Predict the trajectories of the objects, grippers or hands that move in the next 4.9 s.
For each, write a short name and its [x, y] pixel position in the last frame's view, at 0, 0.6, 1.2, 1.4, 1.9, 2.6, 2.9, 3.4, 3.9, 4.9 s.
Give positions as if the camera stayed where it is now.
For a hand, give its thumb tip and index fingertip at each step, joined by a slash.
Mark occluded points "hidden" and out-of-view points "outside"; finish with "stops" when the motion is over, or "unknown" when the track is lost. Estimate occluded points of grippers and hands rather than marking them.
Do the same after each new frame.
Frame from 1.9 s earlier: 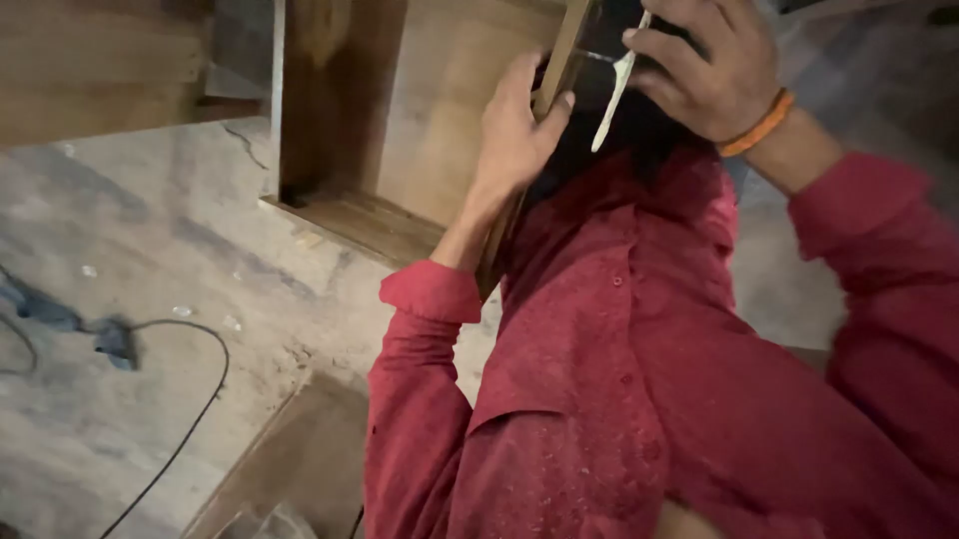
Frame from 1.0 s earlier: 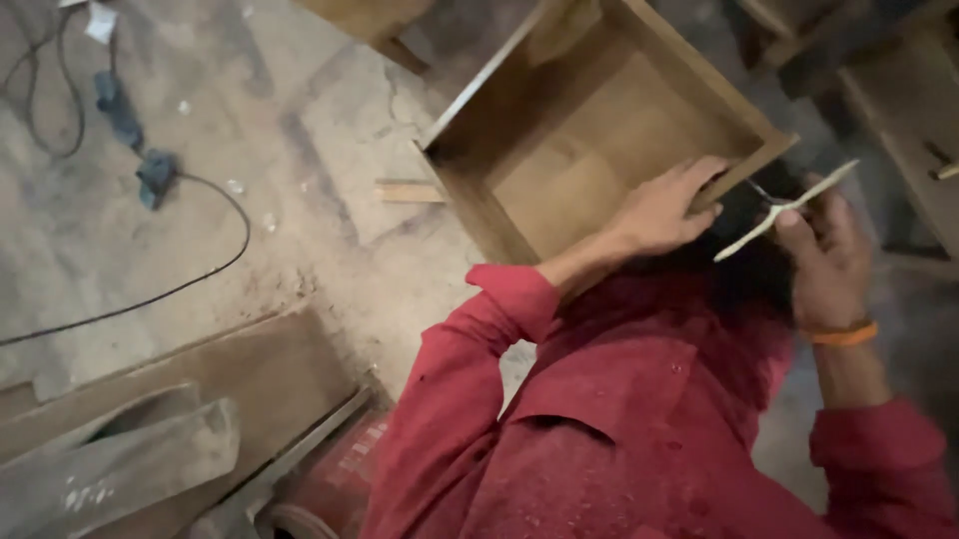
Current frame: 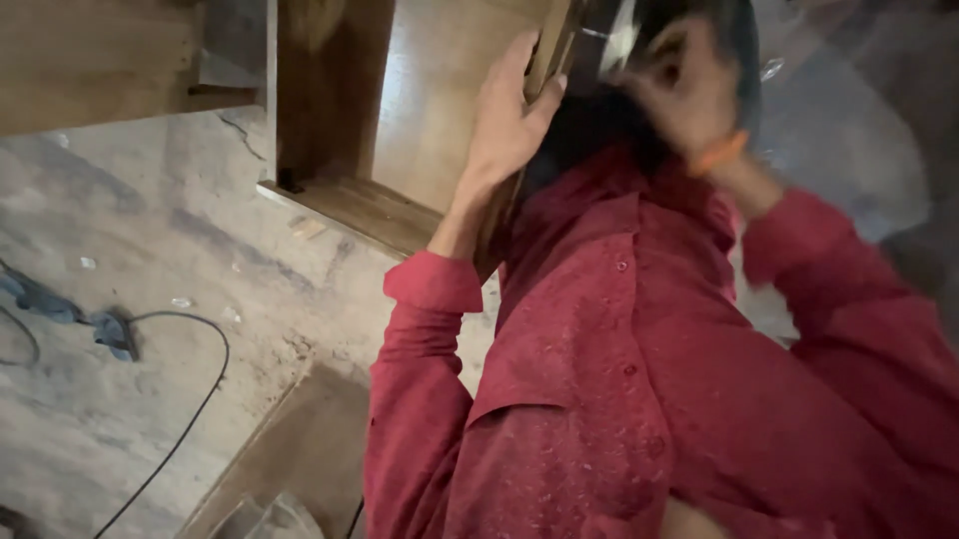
cream T-handled hand tool: [620, 39] [620, 35] [631, 41] [624, 40] [617, 48] [626, 57] [635, 62] [642, 69] [624, 71] [607, 102]
left hand: [556, 80]/[532, 31] [551, 72]/[527, 21] [556, 77]/[537, 24] [551, 78]/[530, 28] [549, 76]/[527, 23] [553, 84]/[531, 37] [566, 86]/[550, 36] [568, 99]/[551, 47] [559, 99]/[545, 42] [554, 95]/[546, 40]
right hand: [626, 77]/[664, 44] [610, 225]/[590, 224] [607, 145]/[601, 139] [666, 119]/[655, 126] [643, 94]/[643, 58] [670, 126]/[668, 113] [655, 53]/[624, 59] [651, 53]/[655, 36] [631, 79]/[653, 35] [617, 87]/[609, 66]

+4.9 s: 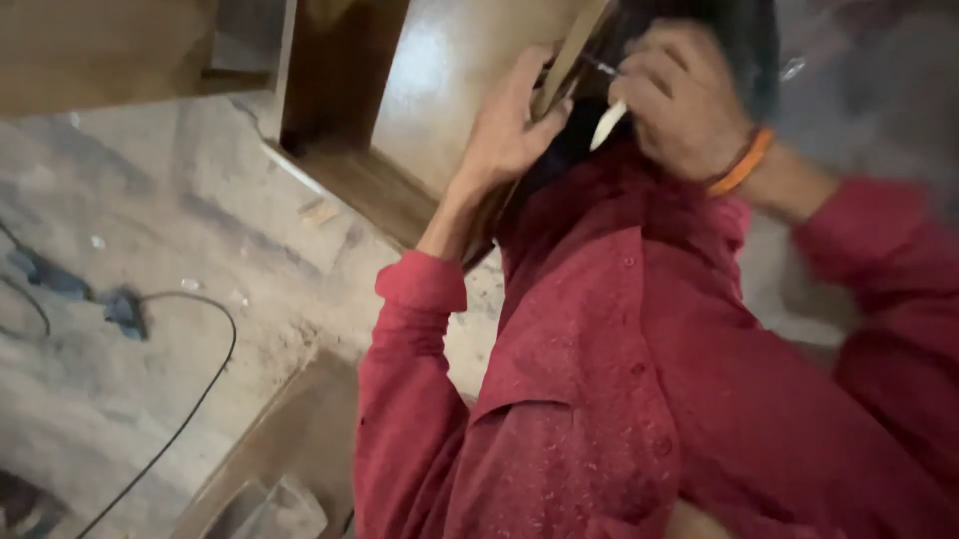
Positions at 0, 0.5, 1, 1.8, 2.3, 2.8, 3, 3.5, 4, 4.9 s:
wooden drawer: [427, 87] [422, 109] [419, 109] [421, 97] [415, 98] [417, 96] [433, 93] [429, 88] [412, 104] [418, 116]
cream T-handled hand tool: [616, 114] [625, 95] [635, 81] [626, 123] [622, 103] [638, 87] [632, 120] [617, 120] [623, 95] [618, 75]
left hand: [562, 105]/[556, 49] [562, 99]/[549, 40] [561, 97]/[547, 38] [570, 111]/[559, 61] [561, 107]/[551, 44] [564, 106]/[557, 52] [568, 119]/[564, 62] [564, 112]/[556, 53] [553, 110]/[543, 60] [546, 131]/[533, 75]
right hand: [627, 99]/[619, 78] [649, 77]/[648, 80] [637, 101]/[652, 56] [639, 102]/[622, 97] [633, 102]/[635, 66] [639, 84]/[630, 62] [647, 118]/[654, 90] [619, 127]/[619, 98] [616, 95]/[624, 64] [646, 45]/[639, 35]

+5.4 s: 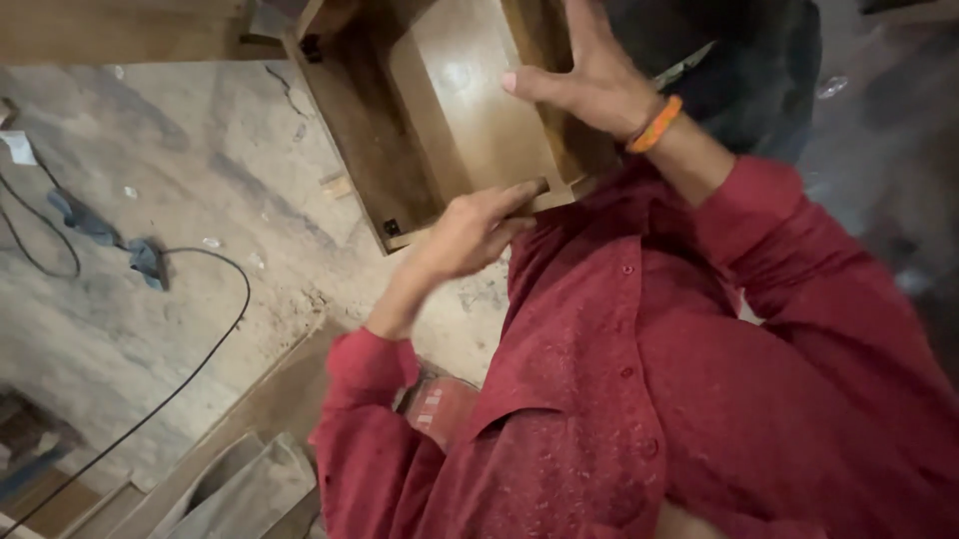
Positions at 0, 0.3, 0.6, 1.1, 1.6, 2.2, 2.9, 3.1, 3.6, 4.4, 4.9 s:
wooden drawer: [457, 105] [437, 91] [456, 84] [501, 98] [439, 110] [403, 103] [410, 133] [413, 132] [415, 135] [433, 130] [418, 137]
cream T-handled hand tool: [682, 66] [682, 66] [682, 66] [682, 66] [674, 109] [668, 146] [676, 137] [690, 118] [679, 95] [580, 194] [607, 159]
left hand: [516, 215]/[532, 177] [497, 23]/outside [553, 114]/[521, 64] [599, 196]/[551, 147] [529, 141]/[500, 140] [561, 182]/[521, 175] [538, 178]/[500, 170] [540, 178]/[504, 165] [545, 186]/[507, 174] [548, 199]/[518, 178] [555, 199]/[523, 184]
right hand: [511, 85]/outside [531, 149]/[561, 61] unknown

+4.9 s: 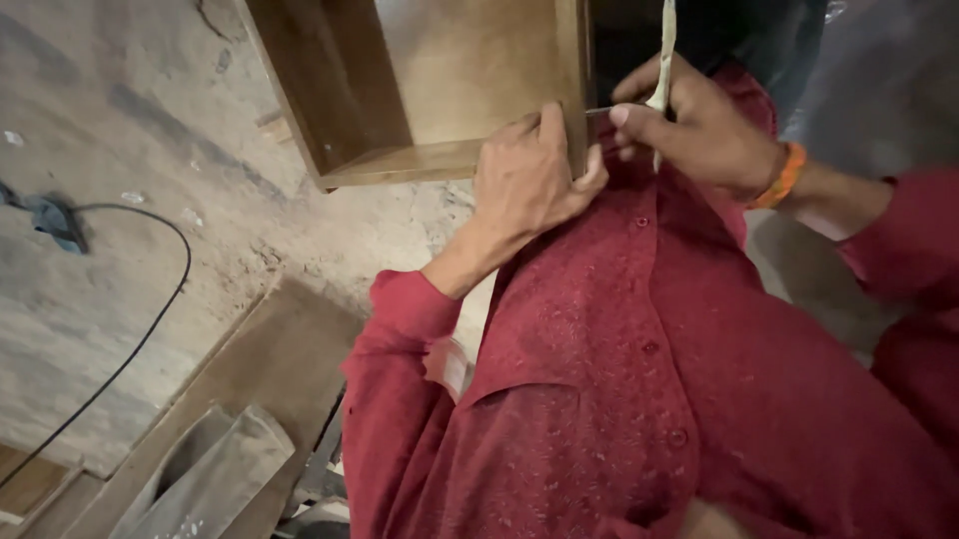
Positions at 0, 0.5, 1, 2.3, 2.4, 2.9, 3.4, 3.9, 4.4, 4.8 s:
wooden drawer: [423, 72] [430, 65] [423, 69] [416, 15] [412, 13] [398, 20] [417, 15] [404, 13] [404, 36] [408, 49]
cream T-handled hand tool: [661, 97] [654, 101] [645, 102] [658, 94] [657, 87] [653, 75] [643, 100] [648, 88] [637, 100] [611, 115]
left hand: [598, 151]/[557, 132] [595, 151]/[552, 123] [589, 148]/[547, 130] [602, 133]/[555, 117] [602, 131]/[555, 116] [596, 133]/[547, 123] [593, 143]/[553, 106] [598, 140]/[552, 123] [586, 143]/[544, 119] [579, 144]/[536, 122]
right hand: [622, 119]/[628, 92] [674, 92]/[633, 82] [658, 107]/[646, 81] [669, 73]/[684, 24] [645, 102]/[662, 44] [666, 72]/[663, 16] [659, 54]/[667, 10] [668, 49]/[656, 71] [637, 89]/[649, 69] [628, 128]/[625, 74]

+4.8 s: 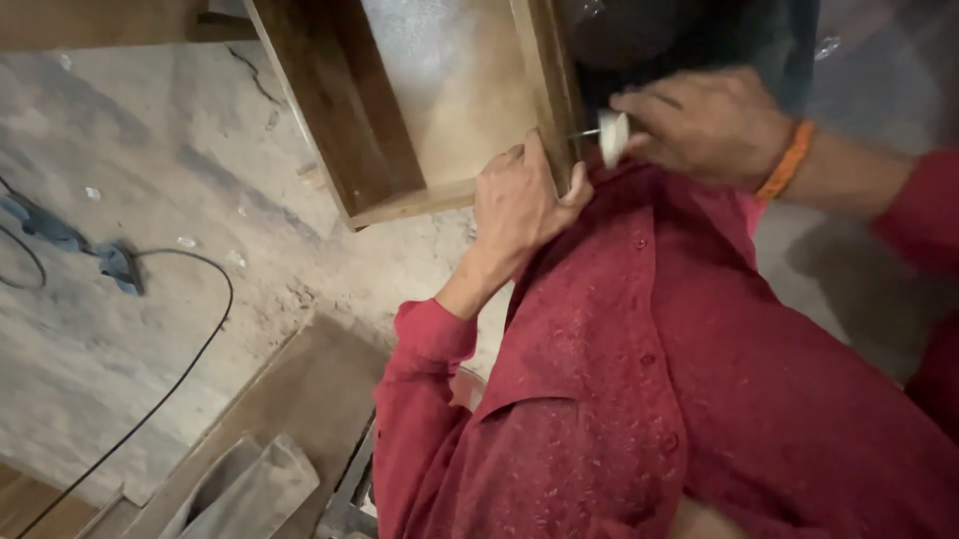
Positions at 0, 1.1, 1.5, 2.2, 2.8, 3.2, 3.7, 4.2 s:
wooden drawer: [423, 87] [410, 65] [403, 35] [410, 24] [412, 30] [417, 37] [426, 94] [424, 102]
cream T-handled hand tool: [611, 135] [621, 114] [621, 106] [625, 117] [623, 112] [646, 105] [636, 100] [630, 109]
left hand: [584, 163]/[542, 146] [585, 152]/[544, 151] stops
right hand: [629, 146]/[621, 97] [638, 125]/[619, 59] [635, 96]/[647, 42] [638, 83]/[647, 26] [637, 93]/[637, 37] [654, 97]/[652, 113] [647, 83]/[643, 130] [634, 90]/[647, 145]

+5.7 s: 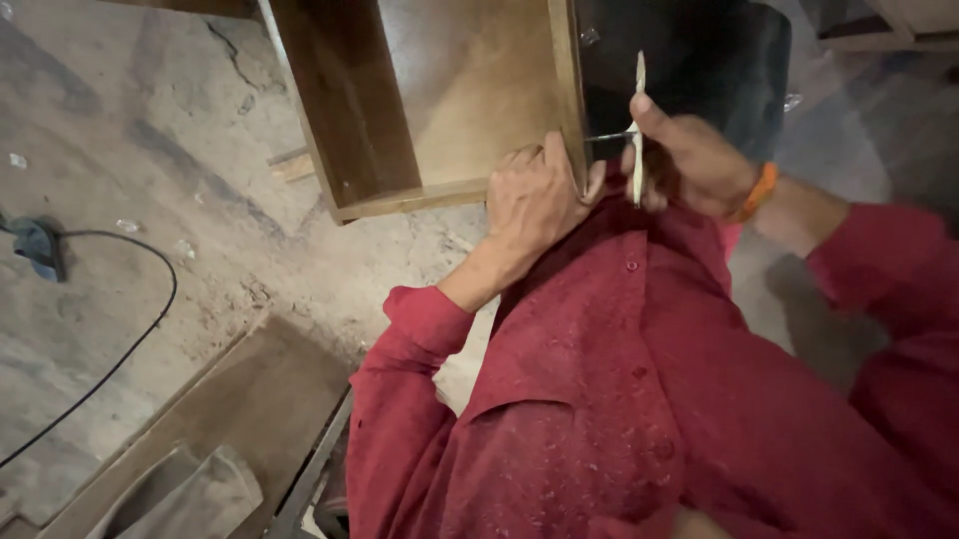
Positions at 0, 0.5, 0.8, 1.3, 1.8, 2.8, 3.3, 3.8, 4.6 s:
wooden drawer: [432, 90] [429, 70] [428, 70] [427, 69] [429, 65] [443, 55] [427, 70] [433, 83] [428, 78]
cream T-handled hand tool: [637, 132] [633, 127] [638, 129] [639, 124] [640, 133] [629, 144] [642, 143] [628, 154] [627, 160]
left hand: [602, 161]/[560, 155] [609, 158]/[559, 159] [606, 158]/[557, 161] [610, 158]/[560, 164] [611, 162]/[562, 164] [597, 172]/[553, 172] [602, 174]/[558, 177] [599, 176]/[558, 174] [593, 189]/[552, 179]
right hand: [649, 123]/[636, 163] [644, 134]/[639, 135] [649, 138]/[650, 85] [647, 144]/[634, 103] [641, 146]/[643, 117] [633, 157]/[619, 112] [655, 129]/[655, 71] [629, 135]/[603, 151] [640, 164]/[633, 133]

